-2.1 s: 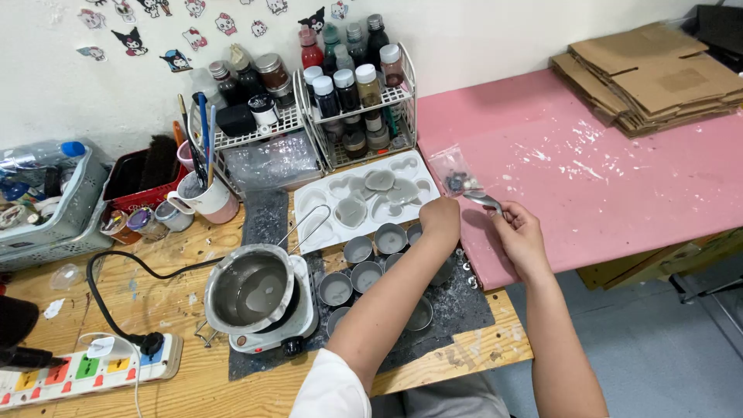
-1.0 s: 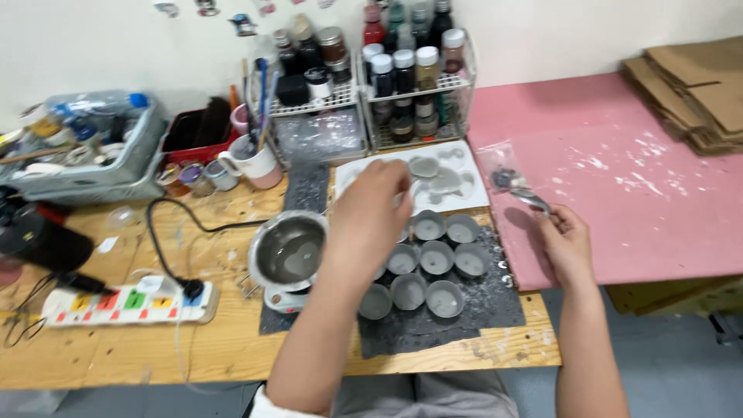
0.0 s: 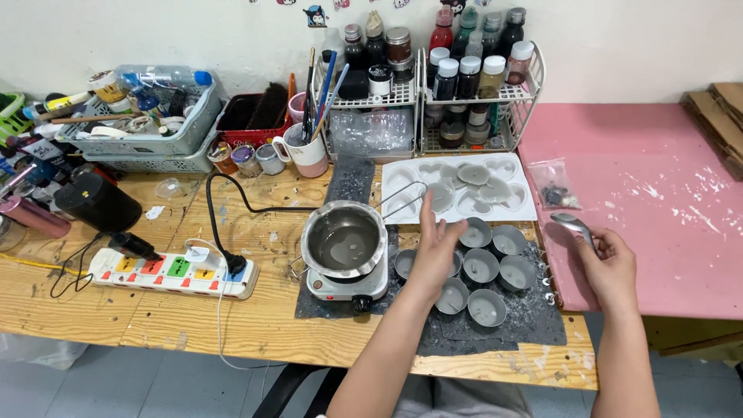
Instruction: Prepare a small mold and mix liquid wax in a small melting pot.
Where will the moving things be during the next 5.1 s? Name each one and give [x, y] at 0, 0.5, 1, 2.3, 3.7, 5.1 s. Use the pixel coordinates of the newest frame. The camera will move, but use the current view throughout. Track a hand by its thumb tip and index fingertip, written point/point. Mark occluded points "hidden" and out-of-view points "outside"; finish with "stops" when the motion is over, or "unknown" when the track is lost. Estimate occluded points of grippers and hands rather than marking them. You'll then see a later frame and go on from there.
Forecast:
metal spoon: [578, 228] [574, 226] [596, 200] [371, 208] [355, 229] [358, 231]
left hand: [467, 224]/[434, 189] [441, 253]/[433, 233] [388, 330]/[385, 310] [367, 331]/[374, 319] stops
right hand: [579, 240]/[582, 232] [574, 239]/[580, 231] [599, 227]/[591, 230] [417, 235]/[396, 208] [386, 252]/[370, 236] [384, 250]/[372, 238]

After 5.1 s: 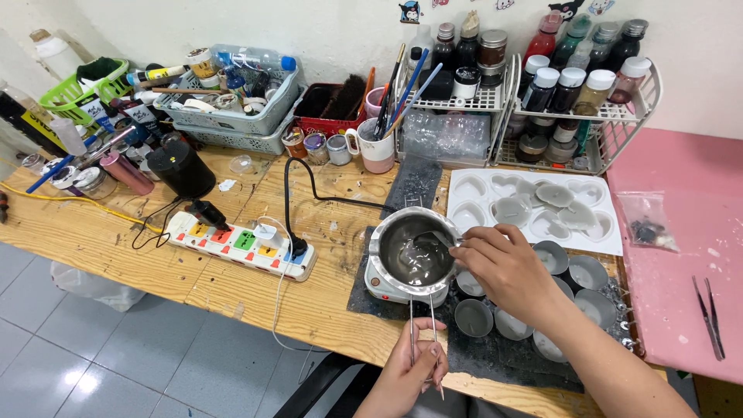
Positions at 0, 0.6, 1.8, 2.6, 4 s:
metal spoon: [442, 242] [433, 252] [428, 257] [437, 244] [439, 257]
right hand: [466, 266]/[457, 252] [463, 277]/[446, 263] [454, 283]/[440, 267] [463, 271]/[450, 255] [467, 270]/[460, 260]

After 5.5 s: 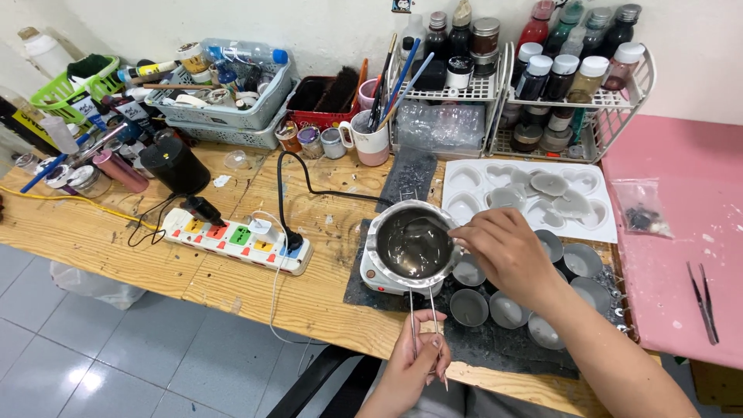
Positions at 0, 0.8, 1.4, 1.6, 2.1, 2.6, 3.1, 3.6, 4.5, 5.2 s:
metal spoon: [442, 232] [447, 241] [440, 251] [439, 249] [446, 247] [447, 242] [442, 237] [446, 244] [434, 239] [437, 235]
right hand: [464, 246]/[455, 232] [475, 227]/[464, 232] [473, 253]/[468, 253] [465, 260]/[457, 249] [465, 249]/[465, 244] [478, 224]/[466, 229] [458, 247]/[456, 239] [472, 226]/[463, 232] [455, 262]/[447, 249] [450, 265]/[446, 254]

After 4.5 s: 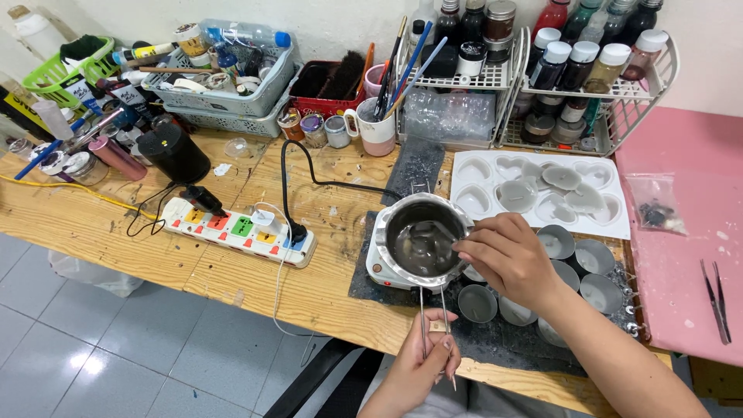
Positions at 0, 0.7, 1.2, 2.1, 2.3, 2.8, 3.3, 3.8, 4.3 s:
metal spoon: [445, 233] [447, 230] [454, 220] [461, 222] [456, 231] [454, 228] [449, 226] [450, 219] [456, 247]
right hand: [466, 258]/[458, 245] [460, 261]/[456, 249] [473, 249]/[468, 235] [502, 208]/[491, 211] [492, 228]/[488, 226] [472, 244]/[472, 235] [469, 250]/[465, 238] [468, 243]/[466, 232] [475, 233]/[472, 234]

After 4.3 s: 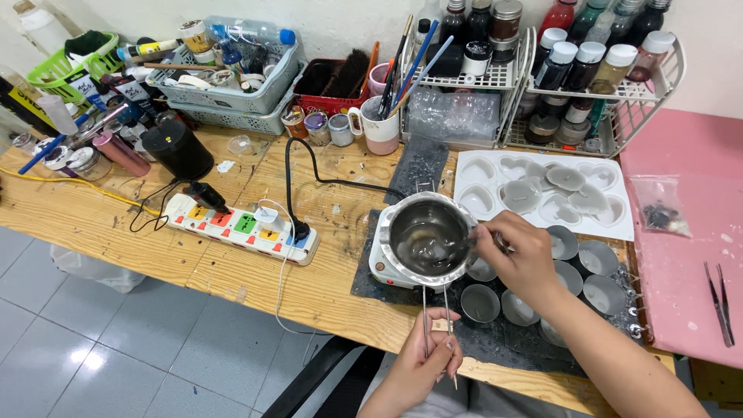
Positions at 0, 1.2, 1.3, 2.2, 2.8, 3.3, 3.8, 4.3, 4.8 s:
metal spoon: [460, 245] [453, 262] [453, 262] [446, 269] [446, 268] [452, 257] [524, 229] [713, 303] [676, 273]
left hand: [453, 339]/[457, 319] [452, 339]/[456, 318] [451, 339]/[456, 317] [448, 332]/[452, 312] [447, 334]/[451, 309] stops
right hand: [479, 231]/[476, 232] [481, 266]/[478, 263] [480, 270]/[475, 265] [472, 288]/[470, 282] [475, 291]/[470, 282] [489, 256]/[479, 254] [612, 215]/[586, 230] outside outside

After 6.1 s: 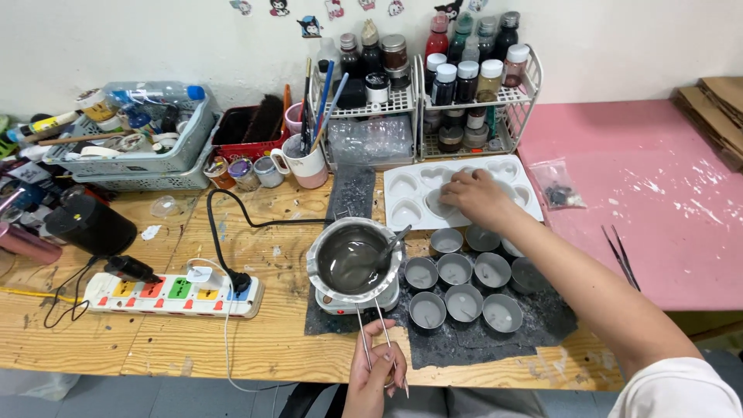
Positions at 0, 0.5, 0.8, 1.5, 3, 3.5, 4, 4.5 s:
large gray wax piece: [500, 190] [500, 190] [500, 190] [500, 190] hidden [501, 187] [519, 203] [535, 238]
left hand: [389, 351]/[391, 322] [393, 354]/[395, 324] [391, 348]/[394, 321] [393, 351]/[394, 322] [396, 354]/[398, 326] [414, 383]/[401, 322] [504, 341]/[509, 316] [514, 231]/[504, 246]
right hand: [462, 205]/[444, 200] [465, 188]/[461, 181] [465, 185]/[461, 180] [475, 201]/[494, 165] [442, 191]/[439, 183] [494, 202]/[504, 169] [507, 225]/[528, 180] [525, 243]/[535, 201]

